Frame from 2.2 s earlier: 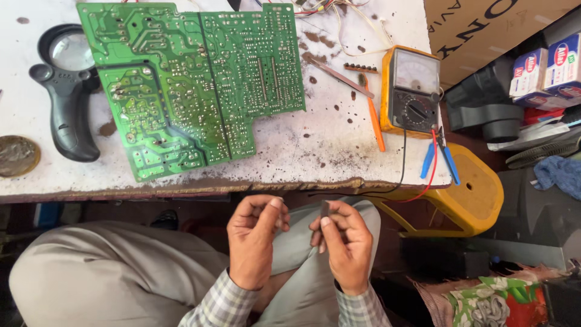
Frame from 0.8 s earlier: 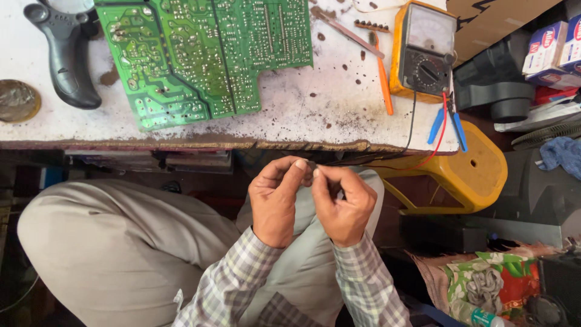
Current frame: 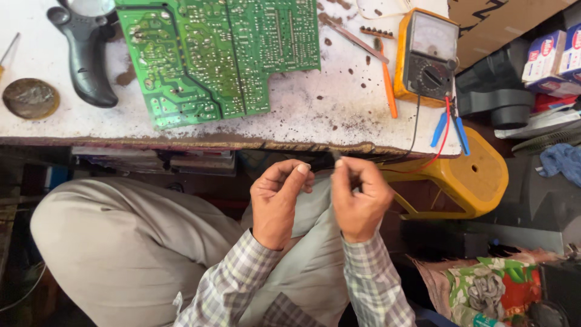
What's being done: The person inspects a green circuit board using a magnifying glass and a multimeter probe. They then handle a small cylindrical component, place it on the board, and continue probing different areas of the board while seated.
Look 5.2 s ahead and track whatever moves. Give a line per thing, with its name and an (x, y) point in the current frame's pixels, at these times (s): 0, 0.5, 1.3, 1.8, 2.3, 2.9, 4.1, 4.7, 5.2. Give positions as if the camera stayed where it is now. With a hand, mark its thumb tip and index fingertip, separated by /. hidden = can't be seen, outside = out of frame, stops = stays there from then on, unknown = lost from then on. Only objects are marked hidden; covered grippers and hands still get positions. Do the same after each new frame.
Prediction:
small dark flat blade: (336, 155) (318, 169) (345, 68) (346, 56) stops
tiny cylindrical electronic component: (310, 165) (310, 168) hidden hidden (112, 186) (24, 75) (25, 81) (30, 81) (34, 58)
round tin of soldering flux: (31, 98) (31, 98) (31, 98) (31, 98) (31, 98) (31, 98) (33, 95) (33, 95) (19, 94)
left hand: (301, 169)/(306, 167) (303, 172)/(305, 165) (267, 188)/(266, 185) (207, 180)/(209, 172) (110, 187)/(107, 166) (53, 108)/outside (62, 106)/outside (60, 104)/outside (52, 104)/outside
right hand: (336, 164)/(338, 163) (327, 175)/(331, 171) (352, 71)/(357, 65) (208, 178)/(201, 165) (121, 189)/(113, 182) (36, 80)/(21, 67) (41, 83)/(20, 72) (41, 81)/(27, 72) (46, 58)/(40, 49)

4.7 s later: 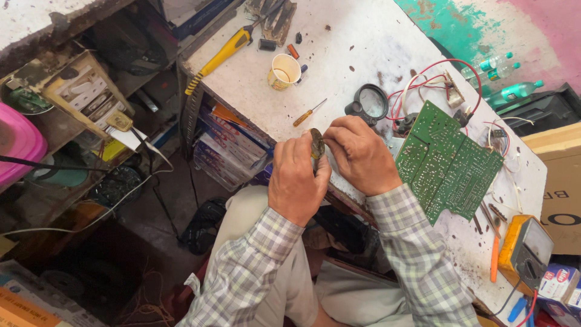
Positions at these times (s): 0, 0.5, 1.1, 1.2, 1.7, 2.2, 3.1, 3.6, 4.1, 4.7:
green and brown circuit board: (447, 164) (447, 164) (447, 164) (447, 164) (447, 164) (447, 164) (447, 164) (440, 176) (480, 195) (436, 233)
tiny cylindrical electronic component: (322, 139) (358, 142) (370, 166) (355, 156) (323, 134) (329, 133) hidden hidden hidden (489, 316)
round tin of soldering flux: (316, 146) (313, 142) (315, 144) (315, 144) (312, 142) (313, 142) (302, 144) stops
left hand: (323, 159)/(310, 133) (322, 157)/(304, 130) (330, 164)/(321, 143) (319, 162)/(300, 131) (323, 156)/(301, 131) (324, 157)/(302, 131) (384, 181)/(375, 151) (410, 158)/(406, 136) (549, 161)/(542, 148) (452, 299)/(457, 287)
right hand: (328, 142)/(328, 135) (365, 147)/(368, 142) (374, 170)/(378, 165) (361, 160)/(365, 154) (327, 137)/(329, 132) (333, 134)/(334, 132) (464, 213)/(464, 212) (469, 205)/(466, 206) (481, 208)/(472, 206) (496, 322)/(494, 319)

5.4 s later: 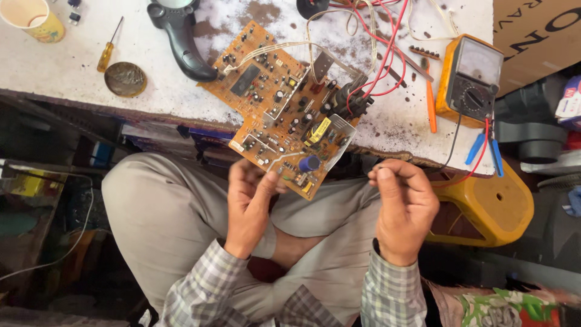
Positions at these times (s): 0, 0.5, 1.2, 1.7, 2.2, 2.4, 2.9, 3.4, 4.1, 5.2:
green and brown circuit board: (283, 107) (280, 105) (282, 105) (279, 117) (272, 110) (272, 110) (272, 110) (272, 110) (273, 103) (275, 99)
tiny cylindrical electronic component: (376, 169) (354, 171) (326, 173) (350, 182) (312, 215) (312, 215) (305, 213) (299, 211) (308, 155) (310, 156)
left hand: (272, 176)/(263, 160) (287, 186)/(282, 170) (288, 186)/(282, 177) (306, 193)/(308, 191) (302, 220)/(304, 204) (302, 223)/(304, 212) (293, 214)/(295, 208) (292, 213)/(292, 204) (291, 188)/(294, 184) (291, 193)/(295, 189)
right hand: (388, 172)/(388, 166) (324, 186)/(326, 178) (331, 178)/(332, 175) (356, 186)/(354, 181) (319, 215)/(317, 217) (317, 217)/(314, 219) (311, 221)/(312, 215) (305, 215)/(308, 207) (312, 164)/(313, 153) (311, 165)/(314, 156)

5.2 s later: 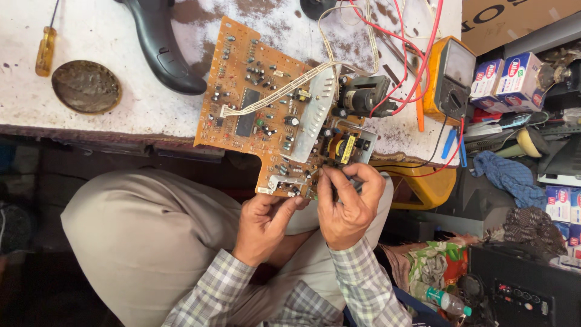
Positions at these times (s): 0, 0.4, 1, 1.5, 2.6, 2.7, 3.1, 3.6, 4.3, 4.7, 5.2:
green and brown circuit board: (286, 109) (287, 110) (287, 111) (287, 110) (280, 124) (280, 126) (280, 126) (313, 136) (306, 127) (310, 127) (417, 2)
left hand: (297, 202)/(299, 197) (297, 203)/(299, 197) (297, 203)/(298, 198) (297, 202)/(298, 200) (296, 206)/(298, 199) (295, 206)/(297, 199) (289, 204)/(288, 207) (338, 230)/(323, 173) (313, 203)/(310, 164) (324, 191)/(326, 155) (401, 77)/(381, 47)
right hand: (321, 176)/(328, 169) (321, 177)/(327, 168) (322, 173)/(327, 165) (323, 174)/(327, 165) (319, 175)/(325, 165) (320, 176)/(326, 164) (347, 184)/(355, 170) (360, 187)/(375, 168) (354, 182)/(363, 163) (352, 171)/(343, 157) (446, 15)/(445, 2)

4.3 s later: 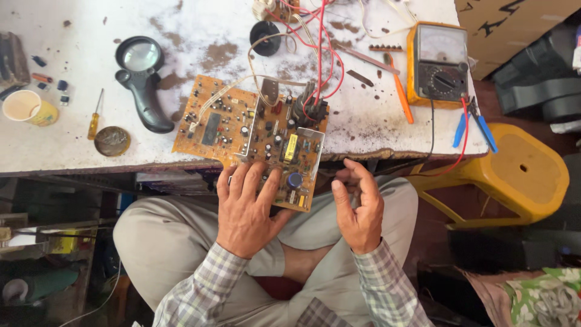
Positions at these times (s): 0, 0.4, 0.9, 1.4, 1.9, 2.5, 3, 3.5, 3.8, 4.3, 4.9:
green and brown circuit board: (251, 136) (256, 135) (272, 8) (257, 62) (248, 75) (244, 81) (243, 86) (246, 80) (245, 80) (245, 80) (252, 77)
yellow soldering iron: hidden hidden outside outside outside outside (318, 151) (444, 188) (434, 175) stops
left hand: (294, 207)/(276, 169) (298, 194)/(283, 158) (298, 71)/(277, 52) (250, 111)/(253, 102) (254, 133)/(237, 106) (247, 142)/(233, 119) (247, 150)/(249, 132) (254, 142)/(246, 114) stops
right hand: (336, 183)/(345, 163) (323, 171)/(317, 160) (266, 12)/(274, 2) (173, 101)/(185, 84) (47, 179)/outside outside (370, 169)/(320, 147) (451, 188)/(450, 183) (437, 171)/(437, 168) (437, 168)/(435, 171) (442, 174)/(438, 174)

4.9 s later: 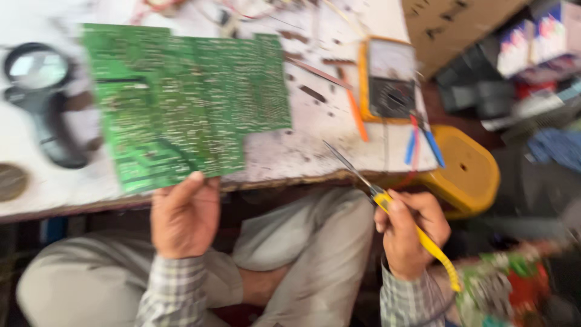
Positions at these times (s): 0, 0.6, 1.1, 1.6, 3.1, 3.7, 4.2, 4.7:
green and brown circuit board: (186, 102) (196, 95) (196, 95) (195, 94) (195, 93) (195, 93) (202, 93) (201, 99)
yellow soldering iron: (386, 203) (296, 173) (283, 165) (280, 165) (279, 164) (275, 167) (332, 165) (349, 122)
left hand: (198, 176)/(182, 147) (205, 169)/(188, 145) (203, 168)/(187, 146) (203, 167)/(189, 147) (204, 168)/(187, 146) (204, 168)/(188, 147) (211, 184)/(188, 154) outside/(252, 324)
right hand: (396, 201)/(393, 199) (308, 166)/(306, 178) (294, 158)/(292, 169) (291, 157)/(290, 168) (289, 157)/(290, 169) (287, 161)/(286, 172) (347, 162)/(346, 177) (367, 120)/(361, 127)

